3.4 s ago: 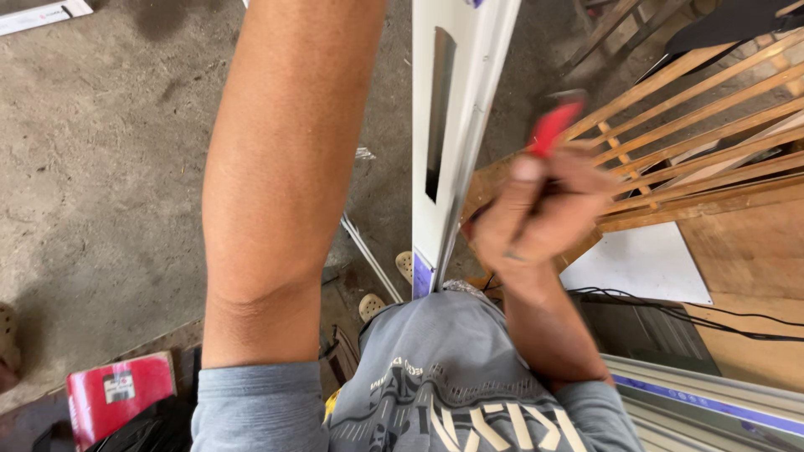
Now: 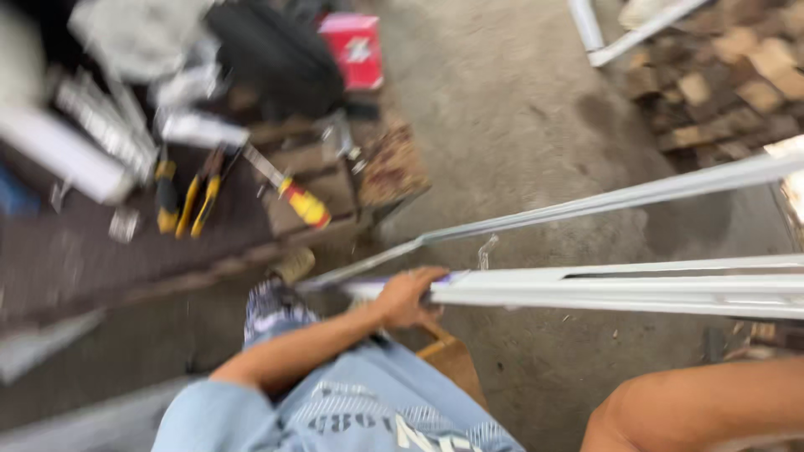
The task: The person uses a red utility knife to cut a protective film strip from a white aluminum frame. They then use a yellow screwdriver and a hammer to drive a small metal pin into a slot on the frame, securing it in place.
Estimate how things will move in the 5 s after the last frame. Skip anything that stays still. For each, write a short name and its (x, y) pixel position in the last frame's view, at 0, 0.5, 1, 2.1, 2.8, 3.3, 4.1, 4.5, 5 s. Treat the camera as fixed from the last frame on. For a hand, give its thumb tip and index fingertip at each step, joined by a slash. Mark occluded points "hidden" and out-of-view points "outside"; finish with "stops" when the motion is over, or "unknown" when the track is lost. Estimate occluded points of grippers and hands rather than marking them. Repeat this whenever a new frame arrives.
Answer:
white aluminum frame: (590, 286) (454, 283) (437, 235) (370, 161) (335, 200) (324, 214) (284, 203) (328, 127) (376, 150)
red utility knife: hidden hidden (633, 135) (454, 162) (444, 89) (320, 115) stops
yellow and black pliers: (205, 188) (205, 188) (205, 188) (205, 188) (205, 188) (205, 188) (292, 126) (426, 8) (469, 81)
black and yellow screwdriver: (165, 186) (165, 186) (165, 186) (165, 186) (165, 186) (165, 186) (165, 186) (109, 206) (316, 99)
left hand: (442, 313)/(450, 268) (357, 320)/(342, 285) (308, 335)/(284, 310) (274, 311)/(248, 308) (295, 291)/(257, 277) (299, 266)/(276, 253) (262, 253)/(237, 242) (134, 225)/(100, 217) (314, 91)/(298, 73)

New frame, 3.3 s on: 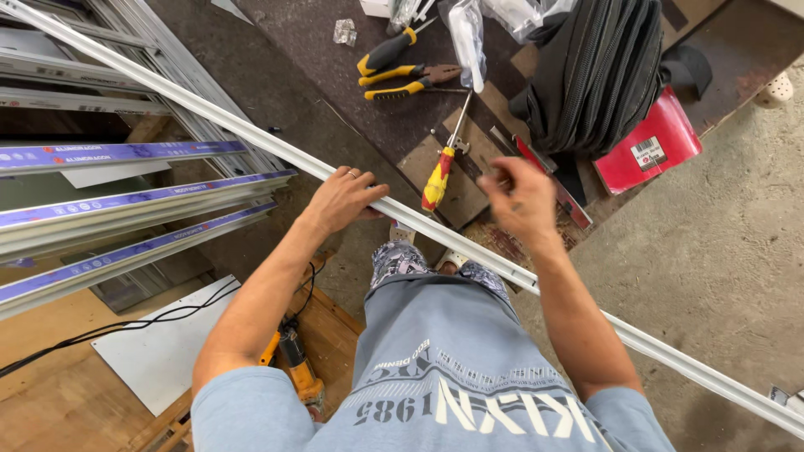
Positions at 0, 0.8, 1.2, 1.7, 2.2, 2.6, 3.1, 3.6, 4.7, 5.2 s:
white aluminum frame: (433, 231) (432, 192) (527, 216) (520, 260) (513, 253) (523, 248) (529, 244) (537, 244) (563, 246) (563, 246)
yellow and black pliers: (412, 80) (517, 172) (720, 285) (644, 345) (649, 323) (640, 301) (651, 296) (642, 292) (630, 289) (761, 322)
black and yellow screwdriver: (392, 49) (392, 49) (394, 20) (574, 196) (586, 255) (605, 265) (622, 255) (615, 243) (588, 262) (591, 233)
left hand: (378, 215)/(384, 190) (379, 180)/(384, 151) (374, 50)/(373, 19) (562, 202)/(577, 179) (579, 276)/(605, 253) (593, 274)/(630, 257) (610, 270)/(644, 248) (609, 264)/(639, 236) (572, 272)/(608, 252) (587, 256)/(614, 225)
right hand: (479, 177)/(492, 156) (514, 187)/(556, 133) (680, 277)/(718, 265) (599, 310)/(643, 339) (606, 299)/(650, 317) (619, 293)/(647, 303) (625, 289)/(655, 297) (618, 292)/(666, 284) (656, 322)/(673, 276) (717, 312)/(776, 274)

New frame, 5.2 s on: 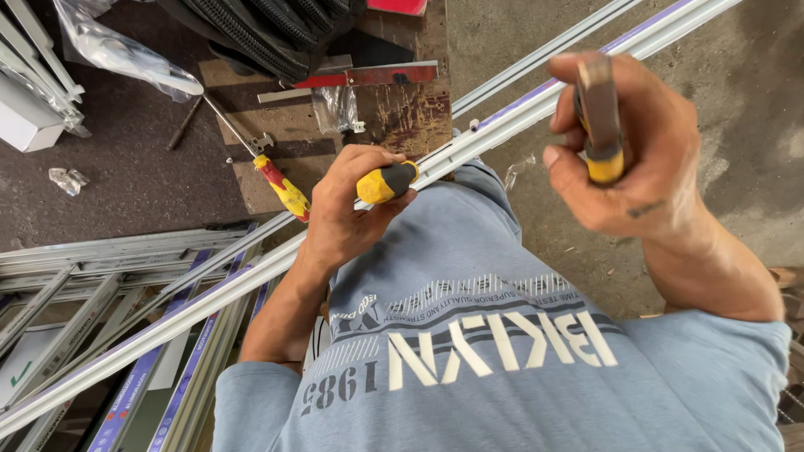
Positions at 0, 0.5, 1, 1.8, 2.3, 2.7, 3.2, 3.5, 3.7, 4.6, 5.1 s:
yellow and black pliers: (601, 119) (507, 148) (499, 196) (567, 126) (516, 207) (549, 234) (524, 207) (677, 132) (606, 117) (567, 117) (412, 161)
black and yellow screwdriver: (389, 182) (431, 201) (425, 196) (410, 190) (438, 216) (441, 209) (438, 203) (357, 185) (378, 183) (398, 169) (398, 177)
left hand: (415, 196)/(394, 160) (433, 206)/(433, 174) (435, 203)/(429, 169) (427, 202)/(411, 166) (428, 223)/(436, 200) (429, 217)/(436, 194) (433, 214)/(435, 184) (387, 191)/(348, 160) (404, 194)/(376, 162) (411, 187)/(400, 150) (411, 191)/(403, 153)
right hand: (549, 157)/(554, 83) (511, 171)/(502, 104) (523, 188)/(515, 154) (523, 155)/(539, 110) (512, 200)/(514, 162) (511, 215)/(525, 192) (513, 216)/(497, 186) (570, 168)/(617, 122) (536, 162)/(558, 113) (497, 145)/(504, 88) (459, 161)/(427, 118)

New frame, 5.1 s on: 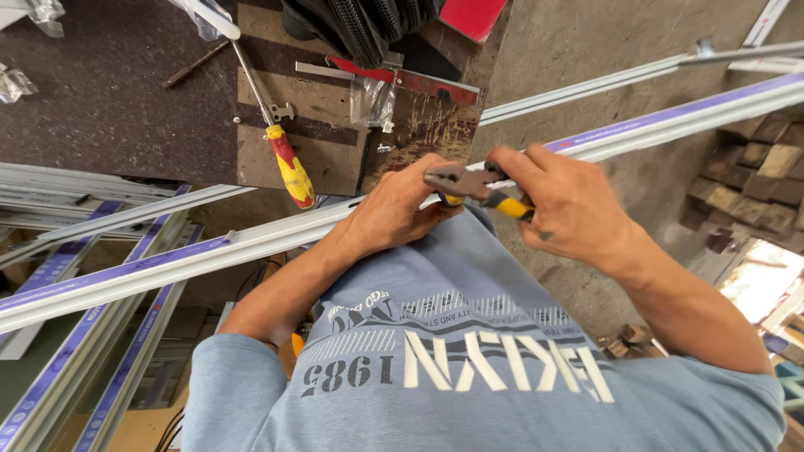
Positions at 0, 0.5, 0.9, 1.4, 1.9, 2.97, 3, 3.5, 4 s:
yellow and black pliers: (484, 188) (711, 191) (737, 141) (751, 202) (514, 186) (604, 171) (610, 177) (719, 225) (568, 195)
black and yellow screwdriver: (450, 196) (451, 198) (446, 182) (459, 183) (454, 176) (461, 185) (462, 185) (473, 184) (475, 190)
left hand: (456, 212)/(465, 175) (455, 211)/(463, 179) (455, 205)/(456, 169) (466, 207)/(472, 169) (460, 203)/(466, 165) (468, 206)/(474, 166) (468, 206)/(475, 168) (476, 207)/(487, 171) (478, 208)/(491, 169)
right hand: (526, 199)/(520, 154) (552, 195)/(571, 141) (627, 162)/(674, 105) (591, 185)/(631, 144) (553, 207)/(550, 161) (568, 192)/(593, 145) (575, 192)/(603, 145) (560, 202)/(593, 150) (586, 198)/(603, 155)

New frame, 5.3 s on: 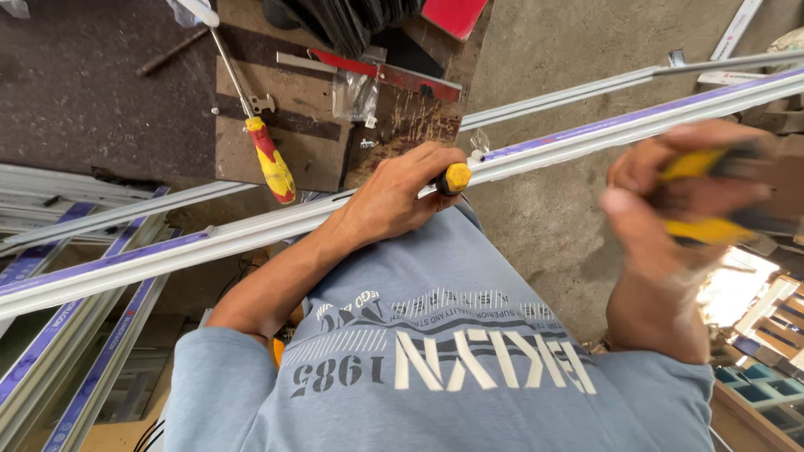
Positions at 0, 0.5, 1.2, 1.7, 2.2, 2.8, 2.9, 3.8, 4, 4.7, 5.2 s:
yellow and black pliers: (729, 198) (698, 159) (654, 180) (645, 143) (573, 142) (673, 185) (668, 182) (682, 132) (648, 146) (582, 202) (562, 225)
black and yellow screwdriver: (454, 180) (439, 173) (434, 176) (403, 170) (400, 167) (420, 177) (424, 177) (410, 170) (423, 197) (453, 231) (463, 229)
left hand: (455, 200)/(465, 164) (448, 194)/(452, 152) (439, 198)/(445, 162) (416, 195)/(414, 160) (416, 192)/(407, 147) (427, 197)/(429, 161) (427, 198)/(430, 160) (418, 194)/(417, 156) (422, 201)/(425, 167) (434, 241)/(464, 229) (448, 235)/(475, 227)
right hand: (550, 197)/(571, 149) (602, 180)/(648, 133) (548, 195)/(565, 141) (558, 173)/(591, 122) (520, 180)/(538, 127) (538, 175)/(570, 137) (506, 185)/(519, 155) (591, 177)/(647, 129) (568, 182)/(610, 141) (520, 222)/(551, 192) (508, 233)/(539, 206)

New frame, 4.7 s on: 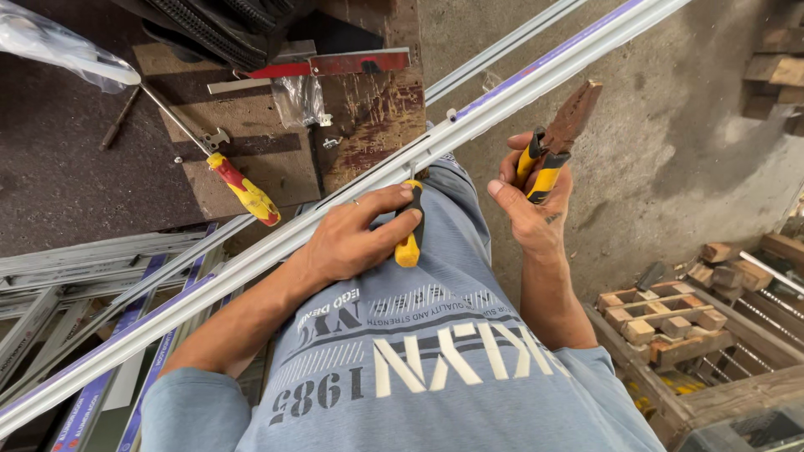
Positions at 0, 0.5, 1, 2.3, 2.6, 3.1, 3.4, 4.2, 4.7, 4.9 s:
yellow and black pliers: (555, 142) (538, 176) (482, 245) (607, 266) (551, 283) (564, 343) (563, 316) (550, 235) (499, 292) (558, 355)
black and yellow screwdriver: (410, 220) (420, 215) (420, 205) (393, 213) (403, 213) (406, 209) (390, 216) (403, 216) stops
left hand: (396, 234)/(416, 216) (408, 225)/(430, 210) (401, 217)/(427, 194) (385, 229)/(394, 206) (392, 221)/(407, 202) (389, 222)/(410, 202) (380, 228)/(395, 209) (393, 232)/(413, 214) (393, 227)/(417, 207) (394, 227)/(414, 207)
right hand: (491, 185)/(516, 142) (481, 201)/(505, 162) (490, 250)/(519, 239) (507, 246)/(567, 224) (476, 261)/(527, 235) (479, 279)/(511, 267) (488, 276)/(526, 263) (483, 233)/(523, 207) (468, 267)/(495, 270) (467, 276)/(492, 282)

